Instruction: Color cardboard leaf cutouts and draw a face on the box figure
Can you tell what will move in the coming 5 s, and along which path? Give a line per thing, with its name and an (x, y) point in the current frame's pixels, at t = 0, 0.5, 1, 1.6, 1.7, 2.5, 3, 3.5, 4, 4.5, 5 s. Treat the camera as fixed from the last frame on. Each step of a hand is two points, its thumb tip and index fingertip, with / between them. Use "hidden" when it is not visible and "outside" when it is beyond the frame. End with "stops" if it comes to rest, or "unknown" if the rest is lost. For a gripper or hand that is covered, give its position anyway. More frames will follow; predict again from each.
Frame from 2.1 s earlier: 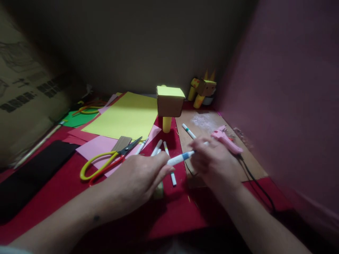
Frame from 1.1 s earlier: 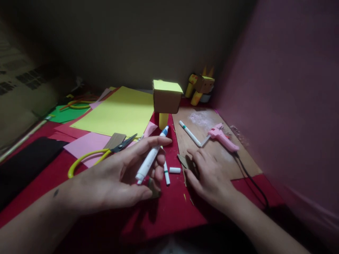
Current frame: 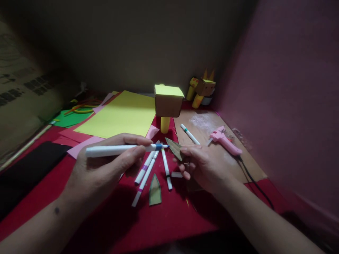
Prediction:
white marker with blue band: (126, 150) (139, 167) (141, 167) (136, 162) (141, 167) (123, 155) (133, 158) (130, 155) (135, 152) (148, 160) (151, 163)
white marker cap: (177, 174) (177, 174) (177, 174) (177, 174) (177, 174) (177, 174) (177, 174) (177, 174) (180, 166) (181, 170) (183, 173)
brown cardboard leaf cutout: (175, 149) (174, 150) (173, 151) (174, 151) (174, 152) (175, 152) (186, 154) (188, 161) (186, 162) stops
left hand: (146, 146)/(148, 147) (163, 162)/(164, 164) (164, 162)/(164, 164) (159, 160)/(160, 160) (163, 162)/(165, 165) (148, 153)/(152, 150) (149, 155)/(160, 151) (146, 153)/(156, 145) (152, 150)/(156, 150) (162, 159)/(162, 164) (167, 161)/(170, 164)
right hand: (178, 151)/(182, 160) (177, 153)/(185, 164) (177, 156)/(183, 166) (177, 156)/(183, 165) (177, 156)/(184, 167) (179, 157)/(188, 167) (191, 154)/(186, 149) (198, 156)/(193, 158) (183, 168)/(175, 164) (179, 170)/(170, 167) (178, 174)/(180, 174)

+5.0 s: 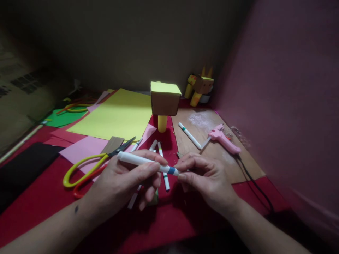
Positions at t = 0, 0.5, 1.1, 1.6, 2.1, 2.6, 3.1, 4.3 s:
white marker with blue band: (148, 164) (184, 132) (179, 136) (182, 139) stops
brown cardboard leaf cutout: (180, 155) (180, 155) (180, 155) (180, 155) (180, 155) (180, 155) (184, 162) (148, 152)
white marker with dark green band: (135, 147) (123, 163) (134, 161) (168, 205) (176, 212) (169, 220) (197, 174) (190, 187)
white marker cap: hidden hidden hidden (158, 157) (156, 164) (152, 156) hidden hidden
left hand: (163, 162)/(166, 165) (130, 145)/(129, 151) (142, 156)/(143, 149) (159, 176)/(162, 177) (166, 162)/(150, 176) (151, 145)/(137, 158) (139, 154)/(139, 154) (146, 138)/(159, 146)
right hand: (175, 175)/(177, 174) (201, 135)/(197, 137) (188, 147)/(182, 148) (154, 202)/(149, 179) (155, 204)/(162, 201) (147, 222)/(161, 230) (191, 167)/(188, 164) (176, 166)/(162, 161)

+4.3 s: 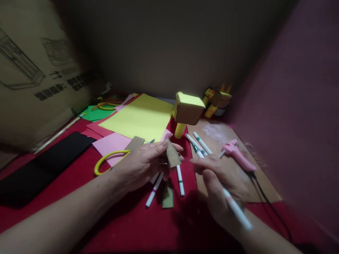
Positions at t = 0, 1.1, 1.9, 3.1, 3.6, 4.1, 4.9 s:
brown cardboard leaf cutout: (173, 155) (174, 162) stops
white marker with dark green band: (224, 190) (214, 197) (215, 198) (217, 202) (219, 205) (220, 206) (216, 203)
left hand: (172, 141)/(182, 151) (177, 150)/(184, 160) stops
right hand: (201, 171)/(191, 164) (196, 184)/(188, 179) (196, 183)/(189, 180) (197, 185)/(191, 184) (196, 188)/(191, 187) (197, 188)/(191, 189) (195, 186)/(189, 185)

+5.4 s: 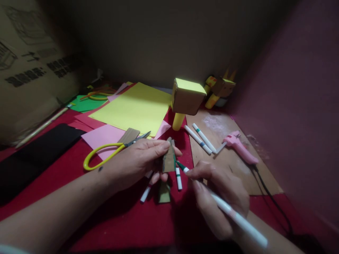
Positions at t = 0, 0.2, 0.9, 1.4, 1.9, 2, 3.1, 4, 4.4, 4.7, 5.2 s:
brown cardboard leaf cutout: (169, 159) (170, 161) (170, 164) (170, 165) (170, 164) (170, 164) (169, 169) (169, 170) stops
left hand: (175, 142)/(182, 153) (176, 145)/(183, 157) (177, 147)/(179, 165) (177, 149)/(174, 171) (177, 146)/(184, 162) (177, 147)/(183, 163) (178, 153)/(171, 176) (180, 153)/(171, 176) (179, 155)/(172, 177) stops
right hand: (196, 183)/(191, 182) (197, 183)/(189, 181) (196, 184)/(189, 181) (196, 182)/(189, 179) (196, 185)/(189, 182) (196, 184)/(189, 181) (196, 184)/(189, 182) (198, 185)/(191, 180) (198, 181)/(190, 176) (198, 180)/(191, 174) (199, 181)/(192, 176)

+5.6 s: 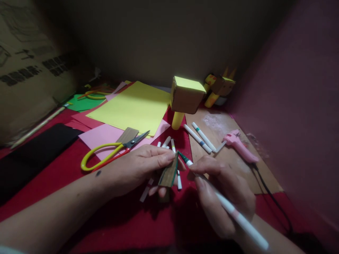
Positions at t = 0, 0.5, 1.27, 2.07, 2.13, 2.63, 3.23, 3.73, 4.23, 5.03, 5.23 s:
brown cardboard leaf cutout: (169, 172) (167, 171) (167, 171) (167, 170) (167, 170) (167, 170) (166, 169) (167, 162) (174, 158) stops
white marker with dark green band: (222, 200) (222, 205) (221, 206) (221, 204) (222, 203) (221, 207) (221, 207) (223, 206) (219, 209) (215, 211) (214, 207)
left hand: (180, 155)/(171, 179) (178, 153)/(173, 177) (179, 152)/(174, 177) (180, 151)/(174, 178) (180, 151)/(174, 178) (179, 151)/(174, 178) (179, 150)/(173, 180) (174, 144)/(176, 171) (174, 143)/(186, 149) (176, 147)/(187, 154) (175, 148)/(188, 156)
right hand: (199, 179)/(190, 174) (198, 184)/(191, 179) (196, 185)/(189, 181) (197, 185)/(190, 181) (198, 185)/(190, 180) (197, 189)/(189, 186) (194, 190)/(187, 186) (201, 186)/(196, 182) (194, 190)/(186, 187) (191, 191)/(180, 191) (192, 189)/(181, 187)

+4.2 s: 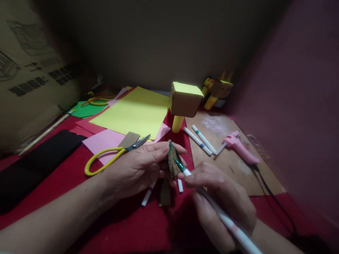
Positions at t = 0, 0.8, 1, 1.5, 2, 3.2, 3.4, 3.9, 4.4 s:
left hand: (174, 147)/(185, 152) (176, 150)/(187, 156) (175, 151)/(188, 158) (176, 151)/(188, 158) (176, 151)/(189, 157) (176, 151)/(189, 157) (177, 152)/(189, 157) (178, 154)/(190, 159) (175, 151)/(187, 156)
right hand: (194, 192)/(186, 189) (191, 193)/(181, 193) (193, 191)/(181, 189) (191, 192)/(181, 187) (192, 195)/(184, 197) (193, 197)/(184, 197) (196, 194)/(187, 190) (196, 193)/(186, 191) (194, 192)/(185, 195)

